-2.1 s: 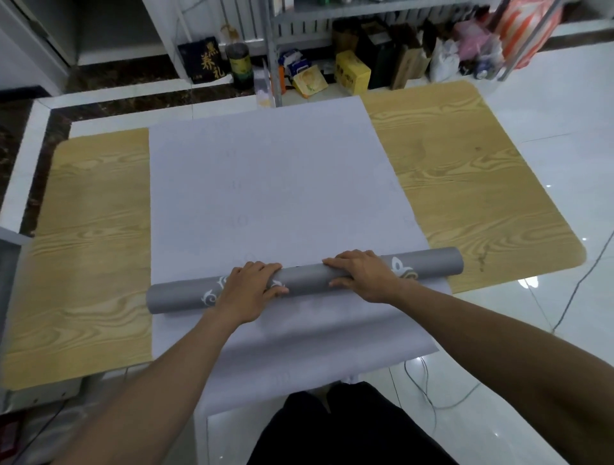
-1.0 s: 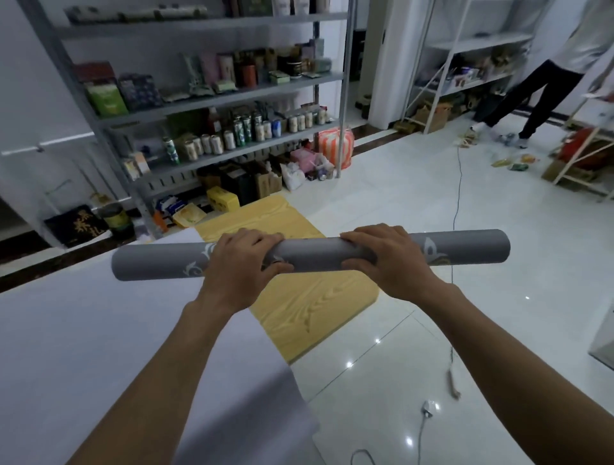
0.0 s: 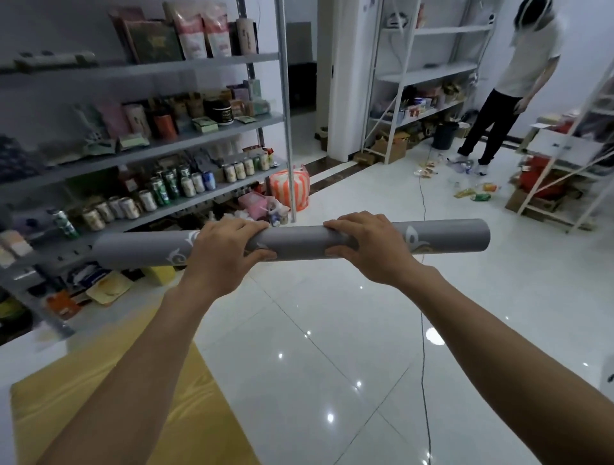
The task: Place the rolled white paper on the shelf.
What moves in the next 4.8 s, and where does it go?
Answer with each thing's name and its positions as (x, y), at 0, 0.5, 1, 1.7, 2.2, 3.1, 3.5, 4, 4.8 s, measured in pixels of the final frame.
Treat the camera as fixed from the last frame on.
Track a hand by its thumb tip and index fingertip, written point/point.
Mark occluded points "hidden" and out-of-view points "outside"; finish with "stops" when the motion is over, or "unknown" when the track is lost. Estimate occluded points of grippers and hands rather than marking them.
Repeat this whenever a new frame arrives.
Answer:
gray patterned paper roll: (295, 243) (280, 168) (207, 131) (114, 83) (53, 53) (15, 61) (15, 61) (13, 60) (20, 59)
left hand: (272, 252)/(263, 224) (270, 172)/(258, 154) (194, 134)/(182, 121) (99, 86)/(86, 76) (35, 54)/(22, 41) outside outside outside (6, 55)/outside
right hand: (331, 245)/(326, 222) (307, 164)/(300, 149) (226, 129)/(220, 116) (127, 82)/(121, 71) (65, 52)/(58, 41) (21, 60)/(19, 54) (19, 62)/(14, 49) (16, 62)/(8, 46) (24, 58)/(20, 44)

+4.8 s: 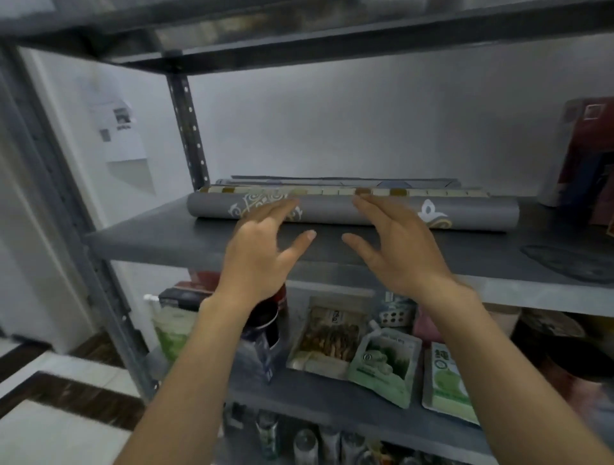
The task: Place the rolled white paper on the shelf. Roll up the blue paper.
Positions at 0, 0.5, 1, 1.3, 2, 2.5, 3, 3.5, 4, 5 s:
left hand: (312, 229)/(297, 197) outside unknown
right hand: (347, 233)/(356, 197) outside unknown

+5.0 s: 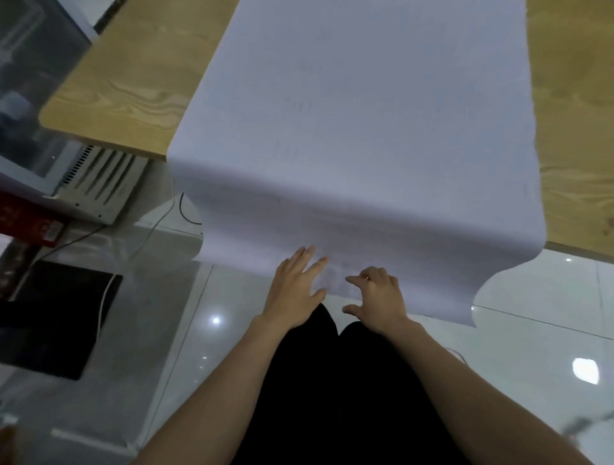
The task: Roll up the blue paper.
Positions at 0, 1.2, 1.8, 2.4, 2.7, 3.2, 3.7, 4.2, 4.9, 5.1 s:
blue paper sheet with white back: (365, 120) (360, 119) (355, 101) (356, 101) stops
left hand: (325, 284)/(324, 253) (315, 291)/(320, 268) (296, 290)/(300, 289) (304, 265)/(311, 254) (308, 264)/(313, 251) (303, 259)/(313, 244) (300, 256)/(305, 235) (303, 246)/(297, 230) (306, 228)/(305, 216) (306, 224)/(308, 209)
right hand: (342, 305)/(346, 274) (358, 289)/(357, 297) (334, 306)/(345, 294) (347, 266)/(347, 271) (352, 268)/(353, 271) (338, 287)/(350, 257) (341, 277)/(361, 264) (355, 252)/(365, 245) (354, 244)/(367, 224) (361, 242)/(367, 229)

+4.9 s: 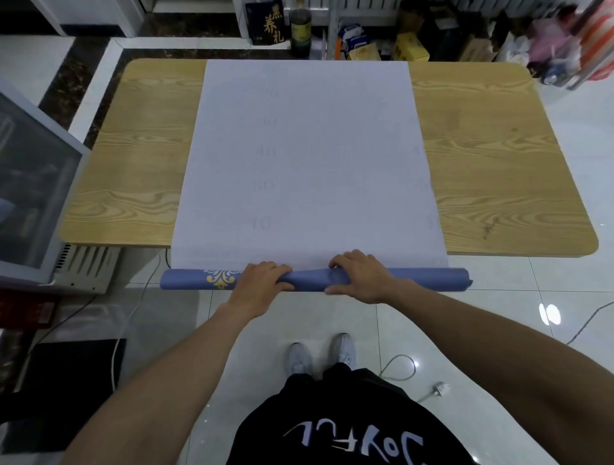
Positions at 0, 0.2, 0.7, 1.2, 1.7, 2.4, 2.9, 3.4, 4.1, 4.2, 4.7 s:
blue paper sheet with white back: (309, 165) (309, 165) (309, 165) (312, 161) (316, 159) (306, 152) (308, 147) (309, 143) stops
left hand: (292, 281)/(289, 270) (292, 278)/(290, 265) (289, 272)/(290, 258) (293, 272)/(291, 255) (298, 275)/(291, 249) (296, 243)/(290, 226) (290, 236)/(281, 234) (284, 224)/(280, 219) (285, 218)/(283, 211) stops
right hand: (327, 286)/(333, 267) (331, 283)/(334, 271) (329, 281)/(333, 261) (335, 260)/(339, 253) (339, 261)/(343, 251) (330, 250)/(339, 235) (334, 245)/(346, 226) (337, 231)/(346, 218) (338, 235)/(346, 216) (340, 228)/(349, 216) (338, 231)/(346, 210)

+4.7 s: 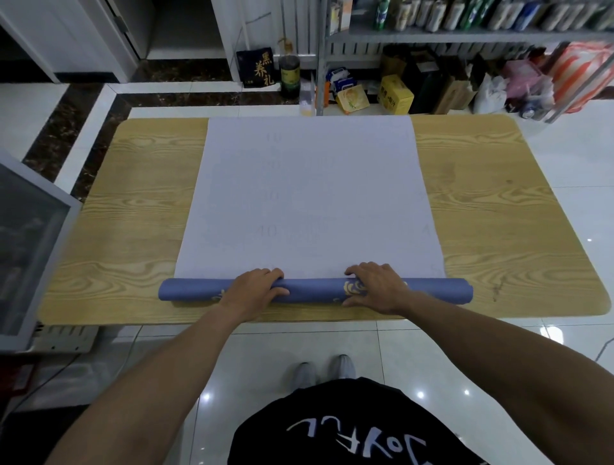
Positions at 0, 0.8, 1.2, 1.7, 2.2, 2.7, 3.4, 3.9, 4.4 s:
left hand: (284, 285)/(279, 278) (292, 292)/(282, 267) (288, 287)/(278, 283) (293, 288)/(280, 276) (288, 290)/(280, 283) (288, 292)/(283, 280) (289, 292)/(279, 278) (287, 299)/(273, 287) (290, 304)/(278, 280)
right hand: (342, 303)/(348, 275) (343, 292)/(351, 276) (346, 303)/(349, 277) (348, 292)/(358, 283) (350, 303)/(356, 278) (352, 303)/(357, 275) (352, 301)/(360, 277) (350, 302)/(358, 275) (355, 288)/(364, 280)

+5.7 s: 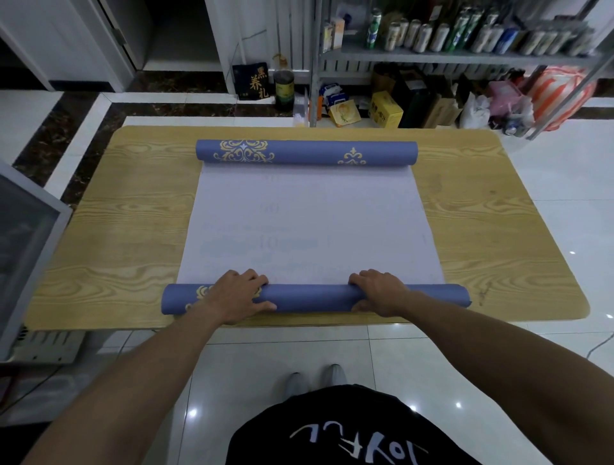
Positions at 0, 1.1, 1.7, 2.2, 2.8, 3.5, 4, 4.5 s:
blue paper sheet with white back: (311, 225) (311, 230) (309, 234) (312, 243) (312, 247) (314, 258) (315, 263) (317, 267)
left hand: (277, 304)/(266, 280) (276, 297)/(274, 281) (285, 300)/(274, 281) (288, 301)/(277, 282) (288, 301)/(278, 288) (292, 306)/(285, 279) (291, 310)/(283, 282) (287, 301)/(283, 276)
right hand: (351, 303)/(350, 283) (346, 300)/(349, 274) (350, 303)/(350, 276) (349, 310)/(349, 279) (354, 314)/(351, 278) (353, 301)/(357, 282) (357, 299)/(360, 279) (358, 299)/(359, 272)

